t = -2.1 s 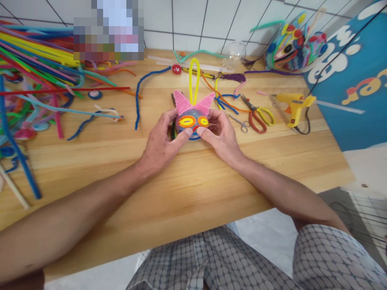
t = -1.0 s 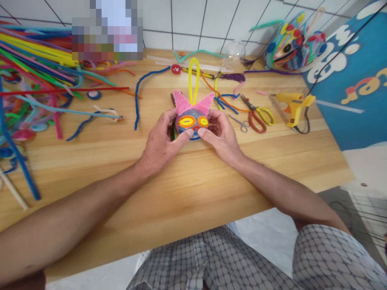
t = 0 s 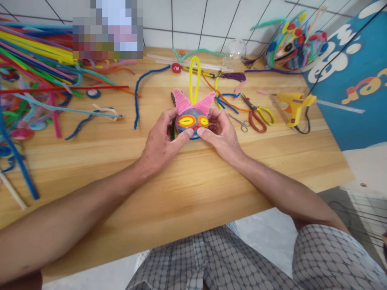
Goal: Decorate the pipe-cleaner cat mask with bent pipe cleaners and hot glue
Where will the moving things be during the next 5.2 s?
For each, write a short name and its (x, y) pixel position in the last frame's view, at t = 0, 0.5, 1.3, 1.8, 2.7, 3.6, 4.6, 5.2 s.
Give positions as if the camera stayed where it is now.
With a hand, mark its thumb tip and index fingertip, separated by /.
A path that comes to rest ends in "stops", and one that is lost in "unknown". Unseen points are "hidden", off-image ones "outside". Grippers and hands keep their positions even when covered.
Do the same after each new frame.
right hand: (194, 129)/(203, 113) (194, 129)/(202, 113) (192, 128)/(202, 115) (193, 127)/(201, 115) (195, 128)/(203, 113) (204, 136)/(197, 129) (200, 131)/(192, 127) (202, 131)/(191, 129)

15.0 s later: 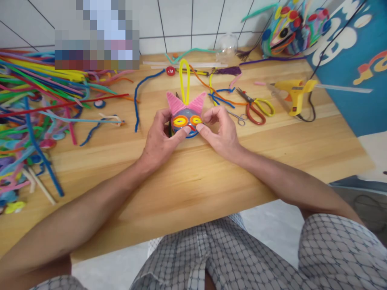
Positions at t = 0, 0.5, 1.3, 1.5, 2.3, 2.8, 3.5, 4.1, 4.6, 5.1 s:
left hand: (192, 130)/(179, 114) (190, 128)/(177, 114) (190, 127)/(176, 115) (191, 127)/(177, 115) (191, 137)/(178, 118) (193, 139)/(178, 121) (193, 138)/(177, 120) (192, 140)/(181, 119) (195, 141)/(182, 120) (196, 148)/(186, 120)
right hand: (196, 125)/(202, 117) (190, 129)/(197, 116) (190, 132)/(195, 116) (188, 137)/(194, 114) (189, 147)/(195, 113) (192, 142)/(195, 116) (192, 143)/(193, 116) (192, 138)/(195, 116) (193, 138)/(194, 117) (196, 135)/(197, 118)

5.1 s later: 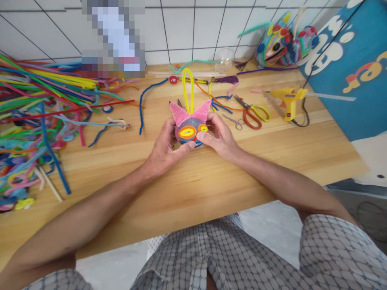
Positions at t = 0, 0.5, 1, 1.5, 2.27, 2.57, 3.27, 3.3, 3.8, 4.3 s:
pipe-cleaner cat mask with pink ears: (191, 126) (190, 127) (192, 128) (191, 128) (189, 126) (189, 126) (185, 127) stops
right hand: (196, 137)/(197, 122) (196, 139)/(195, 123) (196, 138)/(196, 123) (195, 138)/(197, 124) (194, 137)/(196, 120) (197, 136)/(197, 118) (199, 136)/(200, 136) (199, 136)/(200, 137) (200, 136)/(201, 138) (199, 138)/(202, 130)

